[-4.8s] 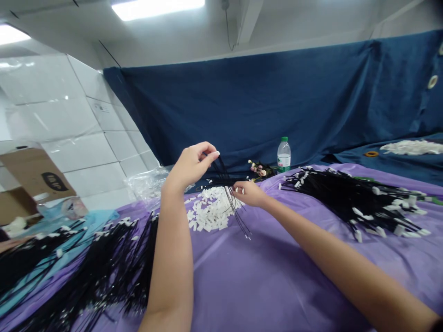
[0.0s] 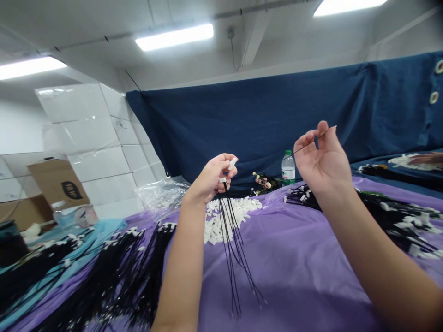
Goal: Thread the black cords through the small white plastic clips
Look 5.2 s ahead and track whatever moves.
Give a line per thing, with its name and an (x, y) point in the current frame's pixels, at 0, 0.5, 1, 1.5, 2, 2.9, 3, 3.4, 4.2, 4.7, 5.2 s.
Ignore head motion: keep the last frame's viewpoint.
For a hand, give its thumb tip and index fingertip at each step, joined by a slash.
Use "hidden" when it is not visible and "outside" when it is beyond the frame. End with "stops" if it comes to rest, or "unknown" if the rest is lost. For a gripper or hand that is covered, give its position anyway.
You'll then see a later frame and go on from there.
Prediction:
black cord bundle with white end connector: (226, 212) (225, 214) (226, 218) (227, 218) (231, 217) (235, 217) (235, 217) (235, 210) stops
small white plastic clip: (233, 162) (237, 165) (241, 169) (242, 173) (247, 169) (251, 168) (252, 164) (221, 153) stops
left hand: (236, 163)/(237, 162) (239, 165)/(240, 162) (242, 167)/(244, 166) (245, 167)/(247, 171) (251, 164)/(251, 170) (254, 159)/(256, 176) (256, 161)/(255, 177) (225, 149)/(229, 157) stops
right hand: (330, 121)/(314, 128) (256, 170)/(255, 172) (261, 171)/(258, 176) (261, 172)/(257, 182) (263, 170)/(258, 176) (264, 167)/(261, 170) (265, 167)/(261, 169) (257, 177)/(255, 179) (242, 191)/(235, 190) (245, 188)/(236, 188) (241, 191)/(237, 192)

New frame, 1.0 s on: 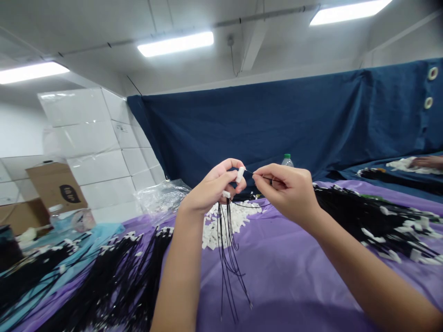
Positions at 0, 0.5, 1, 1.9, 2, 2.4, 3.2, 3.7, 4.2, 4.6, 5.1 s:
black cord bundle with white end connector: (225, 223) (226, 223) (230, 222) (234, 223) (234, 223) (234, 215) (236, 216) (235, 216) (237, 214) (233, 215) (233, 214)
small white plastic clip: (240, 174) (241, 178) (246, 174) (250, 173) (251, 170) (221, 158) (225, 161) (224, 161) (222, 161) (219, 159) (225, 160)
left hand: (241, 173)/(243, 171) (244, 172)/(246, 176) (250, 170)/(250, 175) (253, 165)/(254, 181) (254, 167)/(254, 182) (225, 154)/(228, 162) (226, 157)/(229, 162) (224, 158)/(228, 162) (223, 156)/(227, 162) (223, 154)/(225, 162) (229, 157)/(231, 163)
right hand: (260, 176)/(256, 182) (260, 177)/(256, 187) (261, 175)/(257, 182) (263, 172)/(260, 175) (263, 172)/(260, 174) (256, 182)/(253, 185) (241, 196)/(234, 195) (244, 193)/(235, 193) (240, 196)/(236, 197) (247, 180)/(248, 185) (316, 136)/(298, 138)

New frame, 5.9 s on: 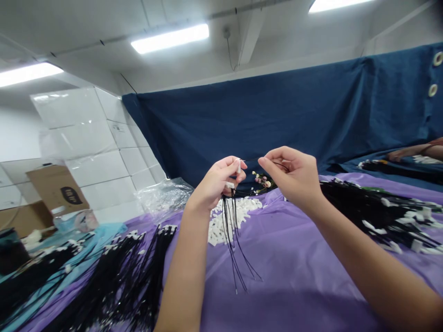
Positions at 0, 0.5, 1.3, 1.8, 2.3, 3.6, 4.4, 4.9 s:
black cord bundle with white end connector: (230, 216) (231, 215) (231, 215) (232, 215) (231, 216) (233, 210) (236, 209) (238, 208)
small white plastic clip: (238, 166) (240, 166) (242, 162) (242, 163) (243, 164) (221, 153) (215, 158) (220, 155)
left hand: (243, 158)/(245, 169) (246, 158)/(247, 171) (248, 160)/(249, 168) (248, 159)/(249, 168) (251, 162)/(252, 171) (225, 150)/(229, 156) (218, 155)/(221, 155) (224, 152)/(227, 156)
right hand: (261, 160)/(263, 165) (262, 161)/(264, 166) (265, 161)/(269, 173) (262, 164)/(266, 174) (260, 166)/(264, 176) (268, 164)/(271, 155) (238, 192)/(237, 193) (240, 187)/(238, 188)

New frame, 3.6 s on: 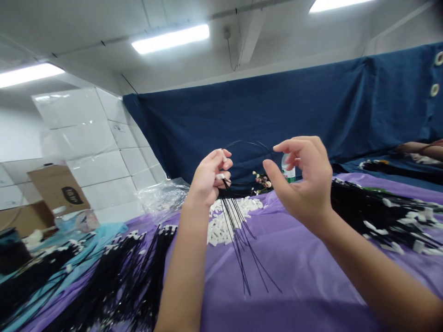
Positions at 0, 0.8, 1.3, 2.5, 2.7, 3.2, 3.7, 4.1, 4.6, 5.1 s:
small white plastic clip: (221, 153) (216, 158) (221, 155) (221, 159) (225, 160) (240, 164) (240, 163) (243, 168) (244, 170) (221, 156)
left hand: (225, 150)/(230, 156) (218, 155)/(222, 156) (225, 152)/(228, 156) (225, 157)/(227, 160) (234, 155)/(237, 161) (244, 160)/(248, 167) (244, 160)/(247, 168) (248, 161)/(250, 174) (251, 164)/(251, 178) (223, 151)/(228, 155)
right hand: (269, 164)/(272, 155) (238, 192)/(237, 193) (240, 187)/(238, 188) (309, 125)/(293, 133) (320, 119)/(301, 117) (269, 159)/(269, 162) (270, 161)/(267, 165) (269, 163)/(264, 168) (262, 167)/(257, 169) (247, 185)/(243, 186)

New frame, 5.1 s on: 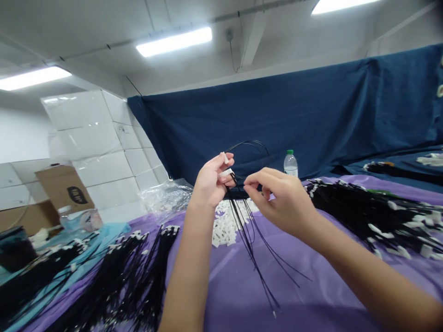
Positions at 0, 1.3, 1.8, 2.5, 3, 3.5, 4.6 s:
small white plastic clip: (225, 158) (228, 158) (229, 159) (232, 161) (241, 162) (242, 162) (248, 165)
left hand: (228, 152)/(232, 156) (230, 153)/(235, 156) (232, 154)/(235, 157) (235, 156)/(241, 161) (245, 157)/(252, 162) (247, 157)/(254, 160) (254, 161)/(256, 171)
right hand: (251, 187)/(247, 188) (247, 185)/(243, 188) (253, 171)/(251, 171) (298, 137)/(281, 140) (272, 157)/(278, 164) (273, 160)/(278, 170) (266, 165)/(263, 165)

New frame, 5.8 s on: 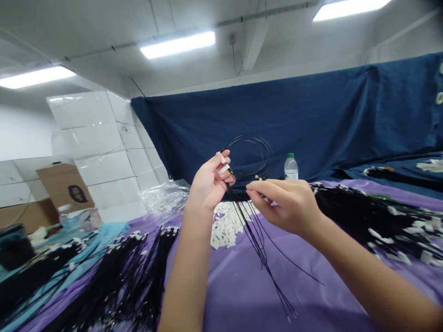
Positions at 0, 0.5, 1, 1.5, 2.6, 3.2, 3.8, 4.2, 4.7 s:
black cord bundle with white end connector: (244, 208) (243, 205) (240, 197) (244, 204) (242, 207) (242, 207) (243, 208) (244, 208) (236, 204)
small white plastic clip: (221, 158) (228, 160) (207, 159) (234, 158) (244, 163) (245, 163) (255, 169) (256, 170) (222, 154)
left hand: (223, 152)/(229, 152) (228, 156)/(235, 154) (210, 155)/(214, 153) (236, 154)/(241, 151) (248, 158)/(249, 165) (248, 158)/(249, 166) (261, 163)/(259, 172) (262, 163)/(259, 172) (225, 149)/(225, 152)
right hand: (255, 192)/(250, 194) (243, 188)/(246, 194) (266, 171)/(262, 167) (353, 124)/(324, 121) (275, 168)/(275, 171) (275, 168)/(276, 172) (274, 171)/(267, 175) (273, 170)/(266, 173) (252, 201)/(240, 205)

